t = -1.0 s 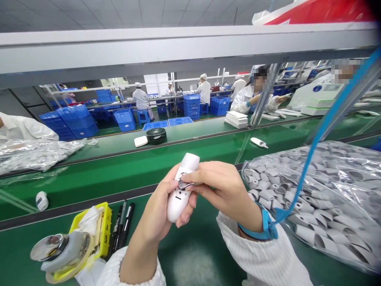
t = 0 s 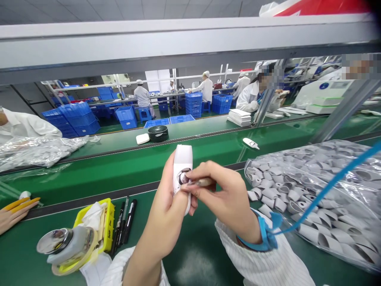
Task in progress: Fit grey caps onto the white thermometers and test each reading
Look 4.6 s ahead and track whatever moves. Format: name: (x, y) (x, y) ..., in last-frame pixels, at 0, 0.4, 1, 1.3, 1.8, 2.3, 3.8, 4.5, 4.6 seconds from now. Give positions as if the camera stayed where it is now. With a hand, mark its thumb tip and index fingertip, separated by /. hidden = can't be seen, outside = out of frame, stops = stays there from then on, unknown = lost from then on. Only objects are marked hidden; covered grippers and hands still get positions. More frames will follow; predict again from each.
white thermometer: (183, 176) (184, 173) (190, 181) (190, 169) (196, 153) (196, 164) (145, 173) stops
white thermometer: (251, 144) (251, 144) (251, 144) (251, 144) (251, 144) (251, 144) (190, 152) hidden hidden
thin metal pry tool with wooden handle: (201, 183) (207, 171) (227, 156) (229, 152) (208, 160) (202, 163) hidden (242, 159) (248, 160)
left hand: (190, 183)/(179, 149) (190, 181)/(178, 148) (197, 186)/(191, 152) (195, 176)/(182, 145) (187, 169)/(174, 145) (195, 170)/(187, 157) (170, 167)/(180, 161) (210, 187)/(198, 177) (209, 183)/(196, 170)
right hand: (182, 182)/(191, 185) (174, 179)/(179, 169) (206, 150)/(201, 155) (213, 144)/(199, 150) (201, 147)/(199, 148) (196, 165)/(199, 163) (203, 159)/(206, 156) (221, 150)/(214, 141) (227, 153)/(219, 137)

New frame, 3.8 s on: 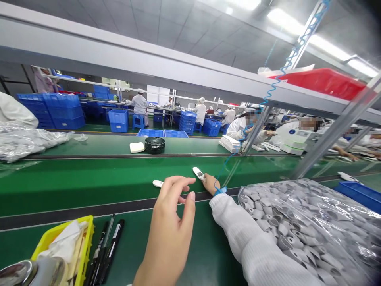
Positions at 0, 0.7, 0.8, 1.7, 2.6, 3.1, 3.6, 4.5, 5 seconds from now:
white thermometer: (199, 173) hidden hidden hidden hidden (304, 238) (303, 238) (336, 251) (299, 238)
grey probe cap: hidden (249, 183) (254, 182) (252, 180) (250, 188) (252, 194) (253, 194) (263, 192) (256, 197)
thin metal pry tool with wooden handle: hidden (267, 194) (275, 196) (275, 197) (286, 212) (288, 216) (287, 214) (302, 215) (288, 222)
left hand: (191, 190)/(198, 184) (228, 218)/(214, 205) (228, 214)/(211, 196) (244, 223)/(216, 183) (245, 230)/(220, 180) (250, 232)/(206, 177) (251, 233)/(211, 179) (253, 239)/(215, 180) (252, 235)/(219, 183)
right hand: (199, 179)/(201, 176) (249, 182)/(235, 170) (255, 186)/(242, 167) (256, 177)/(242, 167) (250, 187)/(242, 176) (251, 190)/(242, 181) (250, 189)/(240, 180) (264, 187)/(251, 179) (254, 193)/(248, 187)

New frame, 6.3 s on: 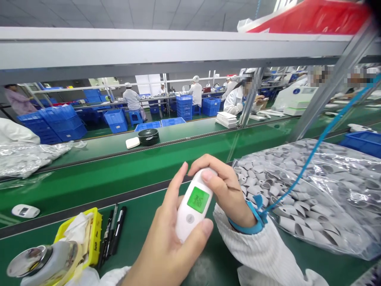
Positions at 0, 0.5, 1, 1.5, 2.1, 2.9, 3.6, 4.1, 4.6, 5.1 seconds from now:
white thermometer: (195, 206) (201, 199) (198, 196) (196, 193) (191, 190) (165, 187) (175, 196) (173, 184) (179, 182) (177, 193)
grey probe cap: (207, 176) (206, 170) (204, 169) (201, 167) (197, 163) (167, 163) (180, 167) (174, 164) (180, 166) (177, 163)
thin metal pry tool with wooden handle: (232, 188) (233, 180) (228, 181) (223, 177) (214, 174) (180, 185) (220, 192) (197, 214) (202, 186) (215, 172)
coin cell battery: hidden hidden hidden hidden hidden (168, 188) (191, 177) (175, 191) (181, 189) (177, 191)
left hand: (204, 211)/(185, 167) (212, 211)/(206, 199) (206, 205)/(193, 208) (201, 198)/(193, 207) (195, 192)/(177, 166) (164, 182)/(168, 164) (177, 197)/(173, 161) (175, 196)/(165, 155) (182, 196)/(170, 157) (181, 192)/(172, 160)
right hand: (198, 170)/(192, 178) (201, 165)/(197, 165) (198, 163)/(193, 163) (195, 162)/(190, 162) (196, 166)/(189, 154) (173, 183)/(185, 195) (191, 180)/(189, 182) (170, 197)/(178, 198) (165, 196)/(177, 179) (189, 163)/(189, 177)

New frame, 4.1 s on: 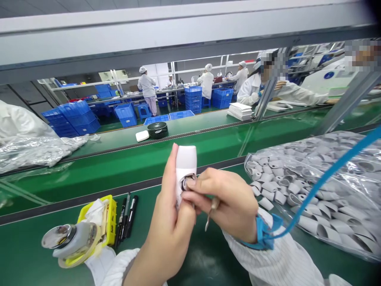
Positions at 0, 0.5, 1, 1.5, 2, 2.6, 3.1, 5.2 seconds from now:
white thermometer: (186, 176) (192, 175) (190, 186) (196, 168) (197, 159) (204, 156) hidden (136, 174)
grey probe cap: (186, 156) (193, 159) (189, 156) (200, 159) (216, 149) (211, 159) hidden (139, 180)
thin metal pry tool with wooden handle: (213, 209) (218, 180) (233, 165) (236, 161) (218, 156) (213, 155) hidden hidden
left hand: (188, 188)/(177, 146) (195, 190)/(182, 149) (195, 186)/(184, 152) (193, 182)/(188, 148) (185, 176)/(176, 157) (183, 186)/(185, 197) (176, 200)/(184, 220) unknown
right hand: (184, 189)/(191, 191) (179, 189)/(191, 171) (203, 155)/(202, 170) (213, 150)/(199, 152) (212, 142)/(208, 142) (209, 155)/(211, 155) unknown

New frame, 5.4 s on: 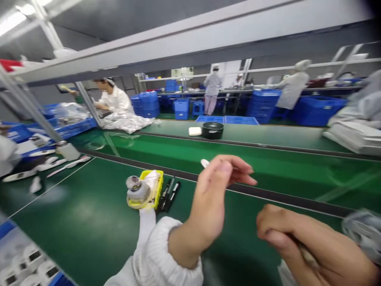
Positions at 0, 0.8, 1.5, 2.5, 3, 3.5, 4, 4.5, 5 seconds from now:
thin metal pry tool with wooden handle: hidden outside hidden hidden hidden hidden hidden outside (237, 280)
left hand: (232, 155)/(251, 170) (291, 207)/(278, 193) (310, 237)/outside (338, 285)/outside (332, 280)/outside outside (329, 262)/(323, 270) outside (159, 243)/(162, 249)

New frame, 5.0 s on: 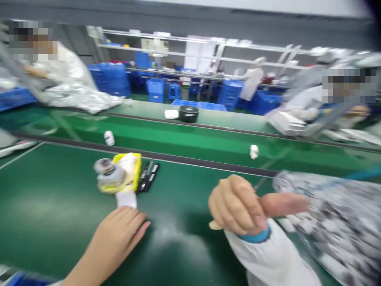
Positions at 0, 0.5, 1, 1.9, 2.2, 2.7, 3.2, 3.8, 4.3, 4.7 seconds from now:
thin metal pry tool with wooden handle: (215, 225) (157, 169) (136, 149) (112, 162) (112, 164) (110, 164) (109, 163) (109, 165) (107, 164) (188, 160)
white wiping cloth: (127, 164) (127, 164) (123, 151) (105, 165) (104, 166) (105, 166) (104, 166) (105, 166) (103, 166) (174, 157)
left hand: (142, 219)/(145, 224) (132, 188)/(137, 189) (99, 169)/(100, 159) (70, 170)/(76, 167) (75, 169)/(82, 169) (79, 169)/(87, 170) (77, 169)/(88, 170) (76, 169)/(88, 170) (72, 170)/(86, 170) (96, 190)/(101, 182)
right hand: (307, 201)/(256, 220) (152, 166)/(156, 172) (127, 152)/(129, 154) (106, 165)/(107, 169) (107, 165)/(107, 169) (106, 164)/(107, 168) (106, 164)/(108, 168) (107, 164)/(107, 168) (108, 165)/(106, 169) (177, 140)/(179, 145)

